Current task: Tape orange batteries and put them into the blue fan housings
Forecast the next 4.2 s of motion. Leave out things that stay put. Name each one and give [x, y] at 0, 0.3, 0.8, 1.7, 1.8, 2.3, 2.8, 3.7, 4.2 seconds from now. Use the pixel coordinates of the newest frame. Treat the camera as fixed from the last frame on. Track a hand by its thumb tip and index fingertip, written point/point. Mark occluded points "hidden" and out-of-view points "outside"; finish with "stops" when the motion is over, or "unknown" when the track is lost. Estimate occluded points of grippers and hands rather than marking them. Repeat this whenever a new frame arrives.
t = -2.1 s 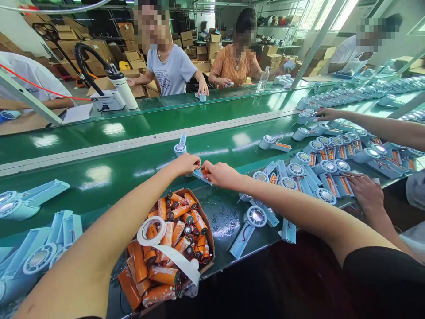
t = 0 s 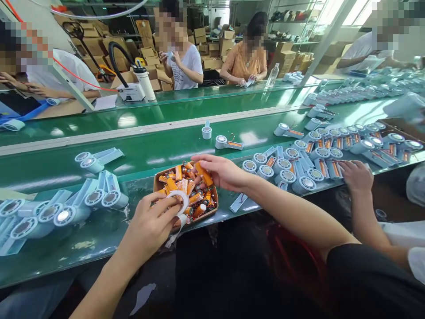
small white tape roll: [177, 202] [186, 203] [197, 207] [217, 219] [193, 196] [179, 185] stops
orange battery: [204, 174] [212, 185] [213, 193] [251, 158] [268, 146] [242, 199] [241, 218] [272, 207] [235, 123]
blue fan housing: [207, 131] [207, 131] [207, 131] [207, 131] [207, 131] [207, 131] [207, 131] [229, 130] [206, 158]
left hand: [172, 210]/[182, 207] [182, 211]/[191, 208] [190, 215]/[198, 214] [220, 219]/[214, 223] [200, 205]/[197, 205] [225, 206]/[236, 204] [232, 204]/[235, 210] [234, 133]/[228, 130] [197, 159]/[201, 164]
right hand: [197, 164]/[191, 159] [205, 200]/[192, 178] [210, 202]/[198, 192] [244, 160]/[243, 155] [259, 150]/[259, 144] [233, 216]/[224, 192] [233, 242]/[220, 221] [282, 211]/[265, 209] [228, 142]/[223, 135]

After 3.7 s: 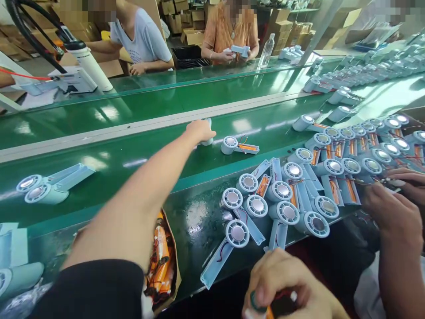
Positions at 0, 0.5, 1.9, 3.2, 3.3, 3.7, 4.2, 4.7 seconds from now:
small white tape roll: [92, 281] [92, 281] [92, 281] outside outside outside outside outside
orange battery: [263, 307] [192, 176] hidden [223, 160] stops
blue fan housing: [207, 135] [173, 183] [178, 180] [222, 154] stops
left hand: [213, 140]/[206, 133] [161, 185]/[169, 189] [186, 169]/[185, 169] outside outside outside outside outside
right hand: outside/[251, 310] [190, 177]/[184, 160] [183, 188]/[187, 179] outside/[135, 311] [142, 287]/[144, 274] outside/[102, 307] outside outside

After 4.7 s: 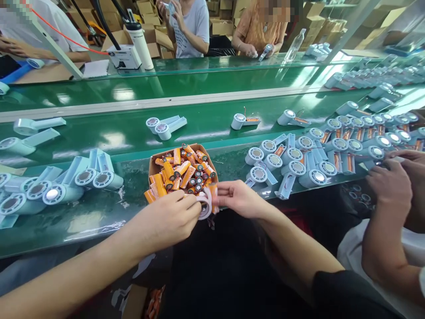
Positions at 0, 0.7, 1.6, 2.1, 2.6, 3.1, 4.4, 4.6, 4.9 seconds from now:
small white tape roll: [203, 207] [178, 178] [177, 180] [177, 180] [177, 180] [175, 177] [195, 209] [196, 211] [207, 216]
orange battery: [214, 198] [246, 173] [219, 123] [195, 125] [218, 125] [258, 124] stops
blue fan housing: [169, 128] [169, 128] [189, 134] [191, 133] [191, 130] [248, 122] stops
orange battery: hidden hidden hidden hidden hidden hidden [217, 184] [221, 191] [224, 207]
left hand: [193, 215]/[194, 216] [176, 187]/[180, 180] [182, 137]/[186, 142] [189, 131]/[190, 133] [192, 127]/[194, 124] [166, 186]/[176, 183] [183, 218]/[193, 219] [186, 221]/[197, 220] [200, 224]/[205, 224]
right hand: [208, 205]/[207, 201] [244, 178]/[254, 163] [218, 133]/[221, 121] [199, 136]/[197, 131] [201, 138]/[198, 136] [183, 180]/[195, 181] [218, 193]/[208, 166] [218, 200]/[206, 175] [218, 215]/[206, 196]

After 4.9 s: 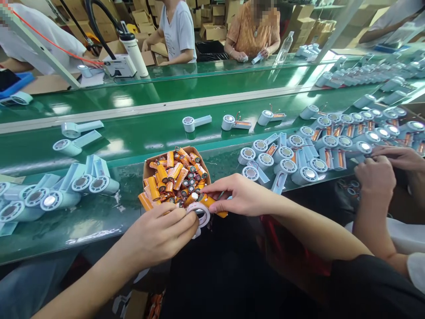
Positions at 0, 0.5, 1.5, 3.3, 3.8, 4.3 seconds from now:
small white tape roll: [198, 214] [206, 206] [215, 216] hidden hidden hidden
orange battery: [214, 206] [222, 188] [229, 209] [293, 212] [306, 209] [257, 119]
blue fan housing: [195, 122] [195, 122] [195, 122] [195, 122] [224, 117] [215, 130]
left hand: [191, 222]/[197, 223] [218, 211]/[216, 210] [208, 226]/[219, 228] unknown
right hand: [208, 213]/[197, 195] [224, 183]/[226, 175] [224, 211]/[220, 192] [295, 213]/[290, 198] [310, 214]/[314, 204] [254, 121]/[256, 111]

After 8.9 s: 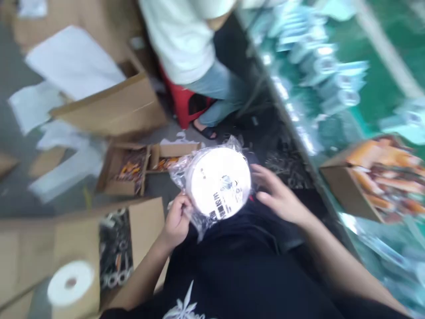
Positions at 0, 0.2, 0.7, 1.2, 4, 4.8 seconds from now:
large white tape roll: [220, 182] [241, 176] [255, 194] [254, 195] [252, 169] [250, 151]
large white tape roll: hidden hidden hidden hidden [240, 161] [166, 203]
clear plastic wrapper: [207, 191] [237, 166] [246, 188] [246, 191] [281, 188] [281, 188]
left hand: [186, 207]/[186, 209] [211, 190]/[209, 188] [256, 190]/[254, 187] [252, 189]/[248, 191] [250, 166]/[240, 168] [167, 202]/[164, 196]

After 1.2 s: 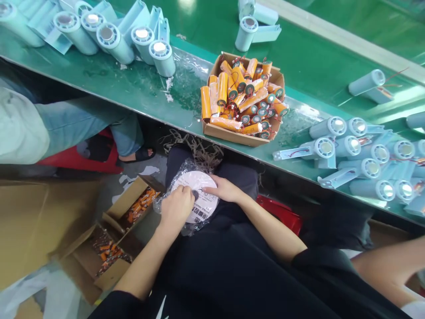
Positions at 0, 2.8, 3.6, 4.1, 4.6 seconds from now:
large white tape roll: [195, 195] [154, 194] [148, 174] [173, 198] [179, 212]
large white tape roll: hidden [135, 202] [131, 278] outside outside
clear plastic wrapper: [187, 198] [212, 166] stops
left hand: [187, 194]/[189, 196] [132, 210]/[149, 199] [125, 282]/[129, 270] outside [124, 288]/[120, 293]
right hand: [200, 190]/[200, 179] [153, 236]/[150, 191] [159, 168]/[151, 153] [178, 189]/[175, 178] [191, 198]/[191, 184]

